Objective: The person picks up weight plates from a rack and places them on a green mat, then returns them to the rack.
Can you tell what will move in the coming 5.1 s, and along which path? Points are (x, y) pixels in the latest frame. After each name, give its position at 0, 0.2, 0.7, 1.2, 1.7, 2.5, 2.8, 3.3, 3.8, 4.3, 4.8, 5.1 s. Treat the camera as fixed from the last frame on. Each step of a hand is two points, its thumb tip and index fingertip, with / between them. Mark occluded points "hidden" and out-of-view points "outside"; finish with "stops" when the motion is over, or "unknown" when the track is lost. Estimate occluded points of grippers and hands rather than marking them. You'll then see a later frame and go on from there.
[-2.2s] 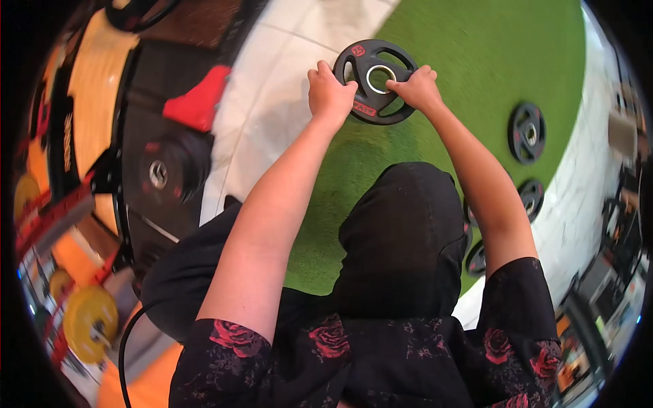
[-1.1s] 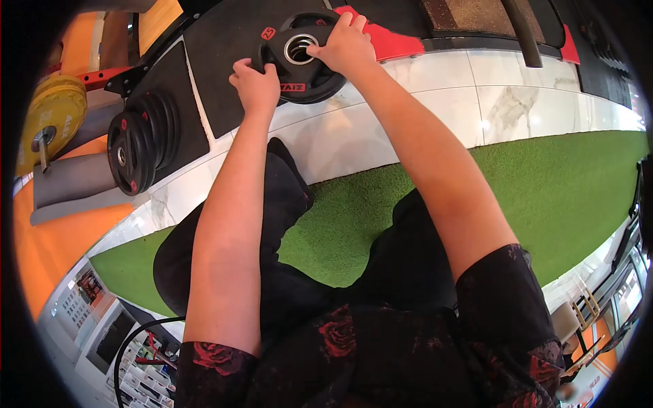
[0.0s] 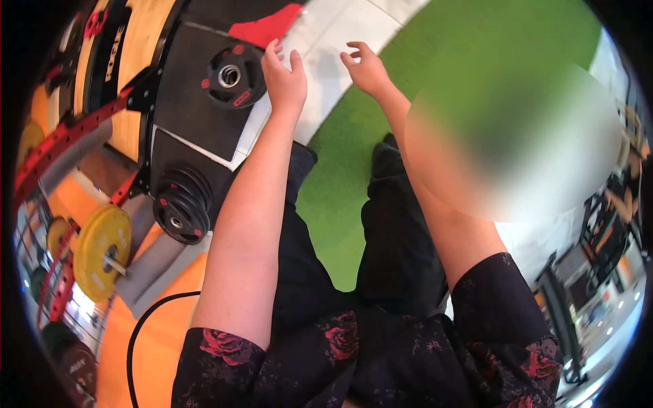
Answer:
black 5 kg weight plate: hidden hidden (447, 177) (447, 177) (447, 177) (444, 174) (444, 177) (454, 213) (439, 248) (344, 248) (257, 209) (225, 176)
left hand: (295, 52)/(275, 41) (380, 101)/(362, 80) (457, 237)/(452, 213) (468, 236)/(466, 221) (456, 209)/(452, 195) (436, 165)/(433, 154) (434, 167)/(430, 155) (442, 204)/(437, 194) (417, 248)/(408, 236) (309, 248)/(299, 238) (228, 216)/(219, 205) (203, 185)/(197, 177)
right hand: (342, 55)/(351, 46) (436, 124)/(438, 117) (474, 257)/(477, 250) (477, 249)/(479, 244) (477, 230)/(477, 228) (458, 179)/(464, 184) (459, 186)/(465, 187) (472, 222)/(476, 221) (467, 249)/(472, 245) (382, 246)/(392, 240) (290, 198)/(301, 190) (249, 165)/(257, 155)

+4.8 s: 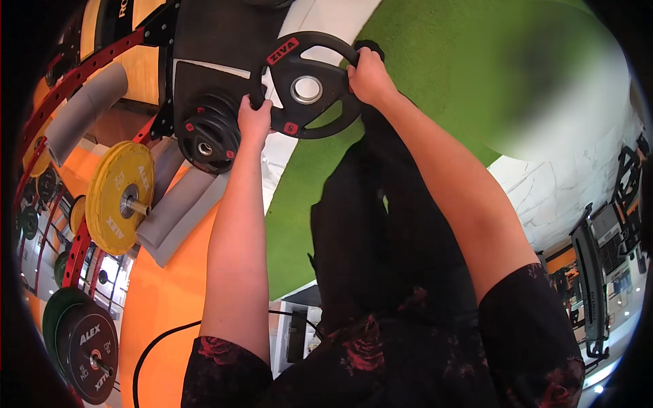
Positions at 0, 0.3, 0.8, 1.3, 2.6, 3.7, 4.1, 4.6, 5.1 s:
black 5 kg weight plate: (306, 88) (262, 66) (241, 46) (238, 37) stops
black 5 kg weight plate: (527, 115) (527, 115) (527, 115) (527, 115) (527, 115) (527, 115) (530, 118) (529, 117) (551, 161)
left hand: (270, 100)/(258, 94) (237, 82)/(229, 79) (223, 57)/(217, 59) (220, 48)/(210, 47) (489, 87)/(489, 66) (561, 145)/(561, 132) (529, 110)/(531, 97) (526, 104)/(529, 95) (548, 146)/(548, 134)
right hand: (349, 67)/(360, 60) (295, 46)/(303, 36) (262, 28)/(269, 19) (257, 31)/(267, 16) (506, 159)/(511, 154) (553, 178)/(548, 180) (534, 131)/(534, 138) (531, 123)/(536, 134) (555, 168)/(553, 168)

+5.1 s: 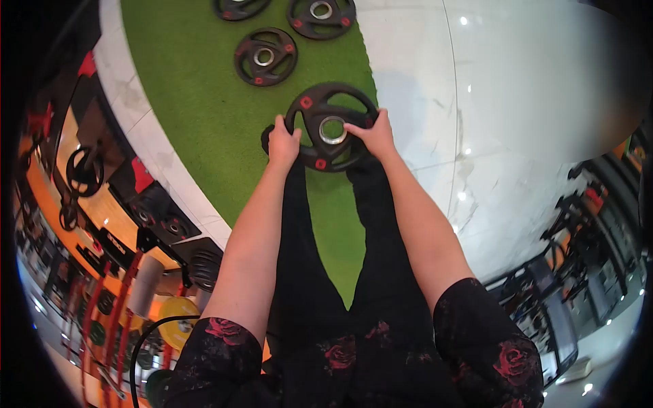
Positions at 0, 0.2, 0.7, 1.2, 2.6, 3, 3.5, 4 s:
black 5 kg weight plate: (332, 129) (316, 157) (245, 226) (202, 266) (177, 225) (173, 231) stops
left hand: (298, 131)/(285, 121) (277, 171)/(264, 162) (225, 249)/(218, 244) (195, 280)/(192, 279) (175, 238)/(174, 239) (175, 245)/(172, 244) (159, 238)/(156, 232) (152, 194)/(149, 182)
right hand: (347, 126)/(372, 114) (338, 147)/(357, 129) (244, 213)/(253, 200) (192, 261)/(194, 250) (168, 226)/(168, 214) (171, 236)/(169, 223) (177, 224)/(182, 212) (224, 176)/(237, 161)

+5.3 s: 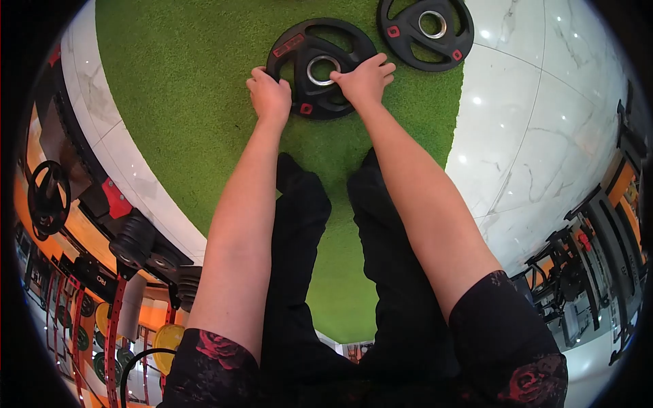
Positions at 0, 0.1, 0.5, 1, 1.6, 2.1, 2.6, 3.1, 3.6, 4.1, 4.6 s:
black 5 kg weight plate: (323, 69) (323, 71) (330, 119) (299, 312) (253, 331) (218, 338) (180, 320) (163, 286) (161, 262) (162, 261) (160, 275)
left hand: (282, 79)/(261, 70) (281, 83)/(263, 72) (271, 138)/(251, 126) (248, 322)/(223, 310) (239, 336)/(230, 330) (220, 345)/(214, 341) (187, 326)/(183, 321) (170, 293)/(166, 290) (167, 270)/(165, 268) (168, 271)/(165, 269) (154, 285)/(152, 279)
right hand: (334, 76)/(383, 58) (335, 78)/(384, 59) (351, 124)/(406, 82) (341, 344)/(392, 277) (257, 342)/(259, 322) (214, 344)/(208, 332) (170, 323)/(164, 311) (155, 288)/(149, 276) (156, 263)/(147, 250) (158, 261)/(150, 251) (161, 288)/(155, 275)

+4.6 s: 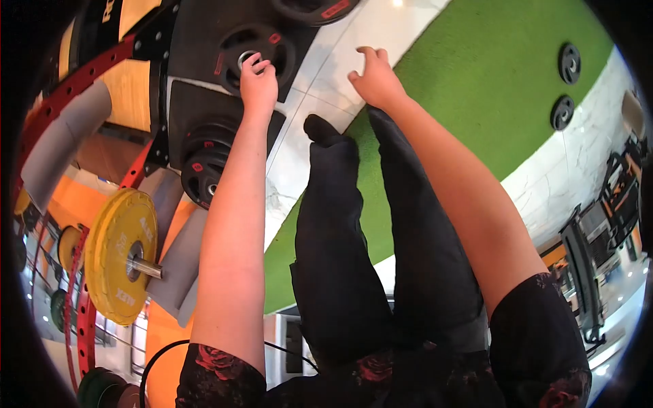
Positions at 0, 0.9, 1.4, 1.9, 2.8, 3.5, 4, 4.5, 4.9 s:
black 5 kg weight plate: (562, 112) (562, 112) (562, 112) (562, 112) (562, 122) (589, 182) (574, 237) (516, 251) (490, 244)
left hand: (270, 65)/(259, 56) (572, 179)/(575, 163) (595, 179)/(596, 168) (587, 141)/(587, 131) (569, 115)/(568, 107) (593, 185)/(592, 176) (566, 260)/(563, 254) (489, 276)/(480, 274) (454, 273)/(440, 267)
right hand: (351, 74)/(361, 50) (561, 204)/(564, 198) (580, 204)/(580, 202) (582, 169)/(582, 167) (571, 134)/(570, 136) (602, 189)/(602, 187) (592, 241)/(597, 232) (551, 251)/(560, 238) (530, 244)/(540, 230)

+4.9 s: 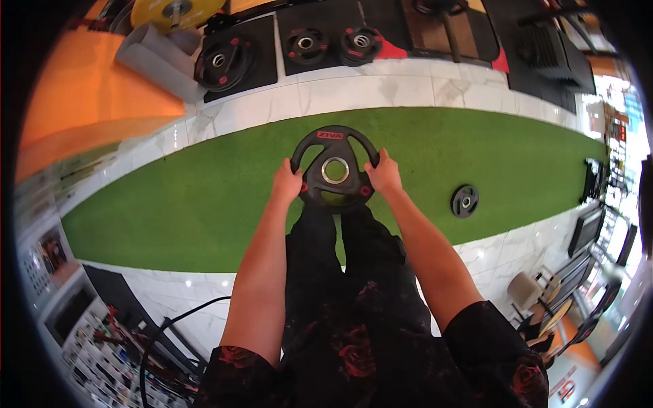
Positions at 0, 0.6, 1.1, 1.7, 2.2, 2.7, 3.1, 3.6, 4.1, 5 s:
black 5 kg weight plate: (335, 170) (299, 82) (300, 51) (305, 45) stops
left hand: (299, 170)/(291, 163) (266, 86)/(261, 84) (274, 56)/(268, 55) (283, 47)/(280, 48) (283, 46)/(279, 41) (321, 40)/(319, 37) (399, 93)/(400, 81) (495, 218)/(498, 206) (506, 217)/(506, 209) (469, 195)/(469, 187)
right hand: (367, 163)/(378, 159) (325, 70)/(336, 69) (319, 39)/(328, 34) (319, 38)/(328, 34) (322, 35)/(330, 32) (358, 42)/(366, 42) (438, 136)/(444, 141) (494, 272)/(493, 274) (486, 275)/(486, 277) (472, 213)/(471, 218)

